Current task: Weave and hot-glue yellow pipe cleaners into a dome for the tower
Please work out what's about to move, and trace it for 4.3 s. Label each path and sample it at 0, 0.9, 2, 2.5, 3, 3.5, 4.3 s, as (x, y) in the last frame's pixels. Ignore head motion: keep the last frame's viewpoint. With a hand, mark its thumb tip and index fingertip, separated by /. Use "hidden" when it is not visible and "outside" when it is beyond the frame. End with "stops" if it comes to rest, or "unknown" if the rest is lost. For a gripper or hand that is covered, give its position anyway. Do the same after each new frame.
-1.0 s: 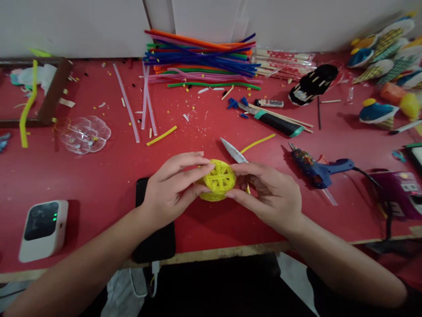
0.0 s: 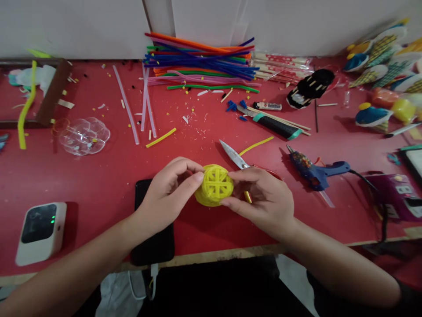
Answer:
yellow pipe cleaner tower: (214, 185) (216, 194) (213, 185) (215, 188) (215, 188) (212, 187) (213, 184)
left hand: (199, 176)/(202, 177) (212, 178)/(204, 187) (207, 179)/(206, 185) (209, 183)/(199, 195) (209, 184)/(201, 194) (192, 168)/(193, 171) (210, 174)/(205, 174)
right hand: (219, 204)/(226, 180) (218, 178)/(215, 184) (224, 186)/(222, 184) (227, 180)/(227, 185) (230, 179)/(228, 185) (223, 182)/(223, 181) (225, 183)/(227, 192)

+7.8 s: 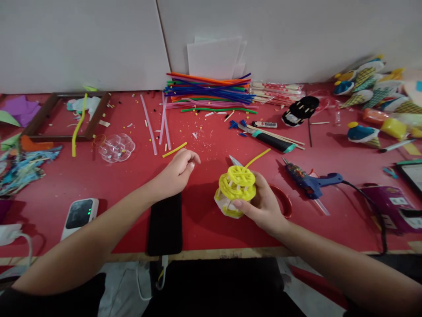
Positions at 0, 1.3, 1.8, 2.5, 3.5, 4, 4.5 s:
yellow pipe cleaner tower: (235, 191) (255, 183) (229, 190) (200, 179) stops
left hand: (191, 165)/(196, 166) (213, 135)/(216, 111) (194, 124)/(204, 123) (254, 161)/(265, 137) (181, 44)/(200, 41) (168, 94)/(166, 90) (178, 107)/(175, 94)
right hand: (232, 202)/(239, 178) (257, 186)/(261, 172) (227, 206)/(234, 175) (211, 172)/(209, 155) (182, 77)/(169, 65) (199, 76)/(200, 81) unknown

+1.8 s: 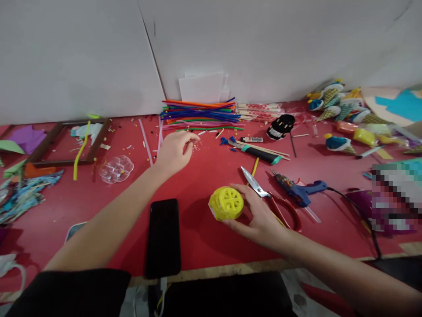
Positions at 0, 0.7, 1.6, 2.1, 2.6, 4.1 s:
yellow pipe cleaner tower: (226, 203) (198, 193) stops
left hand: (190, 145)/(199, 143) (242, 177)/(250, 155) (175, 85)/(191, 80) (166, 119)/(164, 115) (175, 129)/(173, 118) (184, 127)/(191, 125)
right hand: (224, 220)/(229, 189) (207, 188)/(203, 173) (177, 111)/(166, 99) (192, 103)/(194, 107) unknown

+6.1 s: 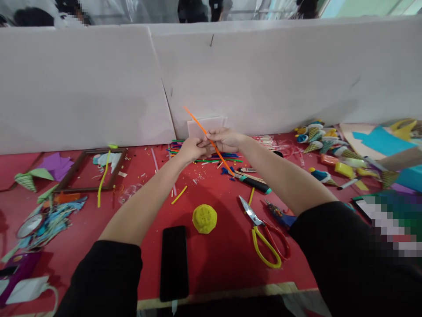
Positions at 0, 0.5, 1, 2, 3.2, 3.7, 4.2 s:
orange pipe cleaner: (210, 138) (235, 134) (242, 169) (264, 193) (258, 182) (288, 170) (286, 175)
left hand: (215, 150)/(209, 150) (200, 166)/(193, 153) (219, 174)/(224, 168) (232, 194)/(233, 192) (227, 195)/(218, 182) (227, 207)/(229, 186) (225, 202)/(230, 189)
right hand: (203, 139)/(203, 140) (230, 131)/(233, 131) (242, 168)/(250, 177) (269, 191)/(269, 203) (267, 168)/(266, 184) (249, 156)/(250, 175) (292, 169)/(290, 186)

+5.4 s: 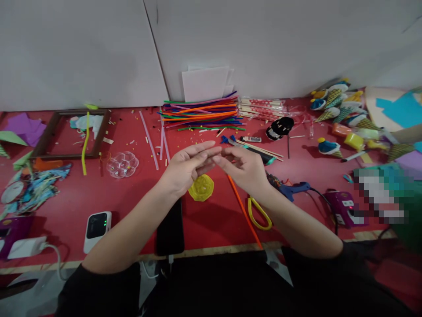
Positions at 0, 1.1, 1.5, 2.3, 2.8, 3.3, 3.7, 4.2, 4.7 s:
yellow pipe cleaner tower: (201, 187) (201, 187) (201, 187) (201, 187) (201, 187) (201, 187) (201, 187) (201, 187) (188, 162)
left hand: (209, 153)/(213, 145) (207, 159)/(205, 143) (210, 162)/(210, 146) (217, 174)/(210, 157) (208, 172)/(209, 167) (184, 165)/(184, 158) (181, 169)/(182, 167) (207, 200)/(195, 170) (200, 171)/(181, 144)
right hand: (215, 157)/(216, 159) (215, 157)/(204, 155) (215, 155)/(209, 159) (209, 179)/(218, 183) (213, 139)/(214, 149) (214, 143)/(207, 141) (234, 135)/(234, 137) (230, 135)/(230, 135) (228, 136)/(226, 138)

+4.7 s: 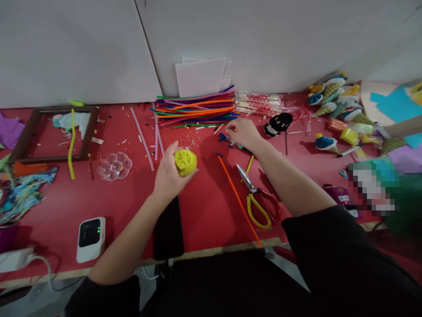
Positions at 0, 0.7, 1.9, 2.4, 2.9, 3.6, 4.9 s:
yellow pipe cleaner tower: (185, 162) (168, 129) (171, 134) stops
small blue pipe cleaner pieces: (224, 137) (221, 140) (224, 157) (211, 164) (199, 171) (202, 184) (203, 185)
blue hot glue gun: (292, 188) (292, 188) (292, 188) (286, 188) (295, 178) stops
small white lighter: (251, 137) (251, 137) (251, 137) (251, 137) (251, 137) (251, 137) (220, 194)
left hand: (199, 171)/(178, 144) (182, 138)/(160, 108) (217, 156)/(227, 149) (212, 154)/(218, 157) (201, 161)/(202, 158) (202, 177)/(202, 171) (184, 175)/(189, 169)
right hand: (226, 133)/(224, 135) (220, 136)/(217, 138) (253, 154)/(243, 150) (301, 190)/(290, 184) (310, 172)/(295, 167) (225, 166)/(216, 168) (213, 190)/(211, 186)

